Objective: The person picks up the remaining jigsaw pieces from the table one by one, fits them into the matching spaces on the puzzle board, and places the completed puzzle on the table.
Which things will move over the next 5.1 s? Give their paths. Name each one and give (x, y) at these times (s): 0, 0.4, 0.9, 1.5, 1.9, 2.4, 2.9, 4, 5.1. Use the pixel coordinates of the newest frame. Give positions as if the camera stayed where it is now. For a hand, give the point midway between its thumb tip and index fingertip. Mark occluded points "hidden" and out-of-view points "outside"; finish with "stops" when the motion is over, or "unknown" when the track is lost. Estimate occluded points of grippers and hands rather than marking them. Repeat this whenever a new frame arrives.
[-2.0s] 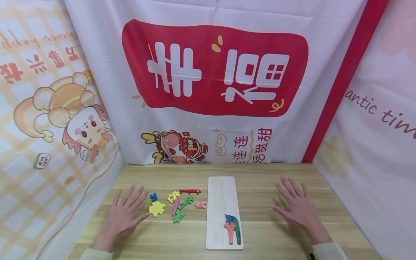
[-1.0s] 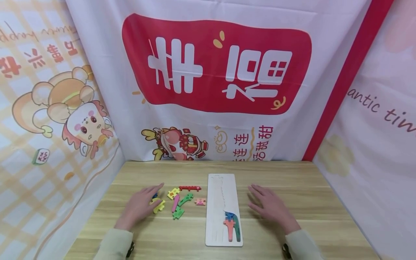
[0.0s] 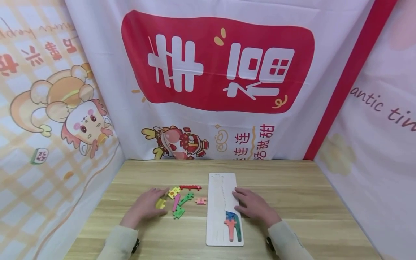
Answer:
yellow giraffe head puzzle piece: (161, 204) (158, 205) (159, 206) (169, 195) (173, 186) (175, 188) (178, 188) (182, 189) (201, 186)
left hand: (165, 199) (160, 204) (159, 205) (168, 193) (166, 180) (172, 184) (174, 185) (179, 186) (199, 183)

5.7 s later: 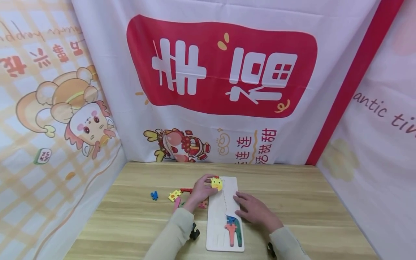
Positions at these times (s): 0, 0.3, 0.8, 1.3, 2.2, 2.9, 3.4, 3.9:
left hand: (212, 182) (214, 181) (213, 181) (213, 182) (213, 183) (213, 183) (213, 183) (203, 182)

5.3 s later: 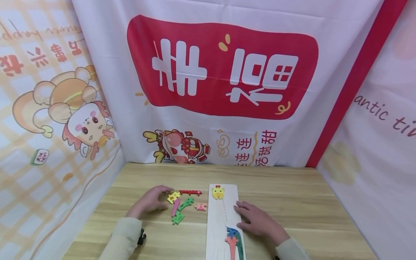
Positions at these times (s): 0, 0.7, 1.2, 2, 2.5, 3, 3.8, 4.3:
small blue puzzle piece: hidden (153, 196) (156, 198) (164, 194) (175, 191) (177, 192) (198, 199) (212, 199)
left hand: (168, 197) (156, 196) (156, 198) (161, 192) (172, 189) (175, 190) (195, 200) (208, 199)

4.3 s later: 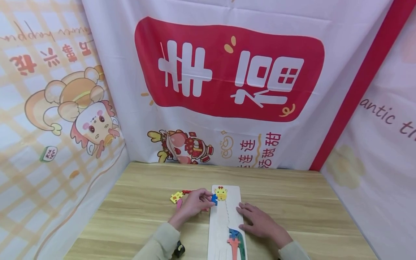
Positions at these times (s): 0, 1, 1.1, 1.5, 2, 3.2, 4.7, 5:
left hand: (211, 199) (218, 201) (218, 202) (218, 203) (218, 203) (183, 195) (204, 212) (203, 209)

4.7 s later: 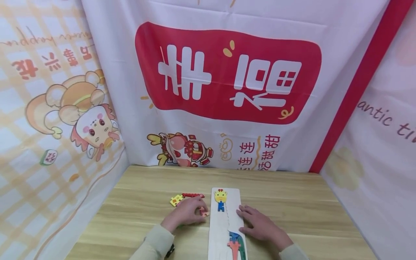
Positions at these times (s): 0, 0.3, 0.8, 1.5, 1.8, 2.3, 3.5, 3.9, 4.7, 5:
small light pink puzzle piece: (204, 212) (204, 211) (204, 210) (205, 208) (205, 203) (207, 203) (221, 214) stops
left hand: (204, 215) (203, 211) (200, 210) (201, 208) (202, 202) (204, 203) (217, 216) stops

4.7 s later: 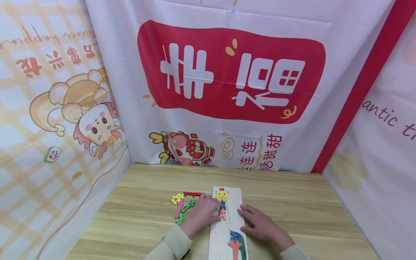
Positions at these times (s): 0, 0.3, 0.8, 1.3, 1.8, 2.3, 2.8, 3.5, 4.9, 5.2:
small green puzzle piece: (179, 220) (179, 220) (179, 220) (179, 220) (179, 220) (179, 220) (179, 220) (179, 220) (186, 229) (189, 226)
left hand: (219, 214) (219, 214) (218, 215) (206, 205) (181, 195) (176, 198) (174, 198) (177, 211) (186, 227) (187, 226)

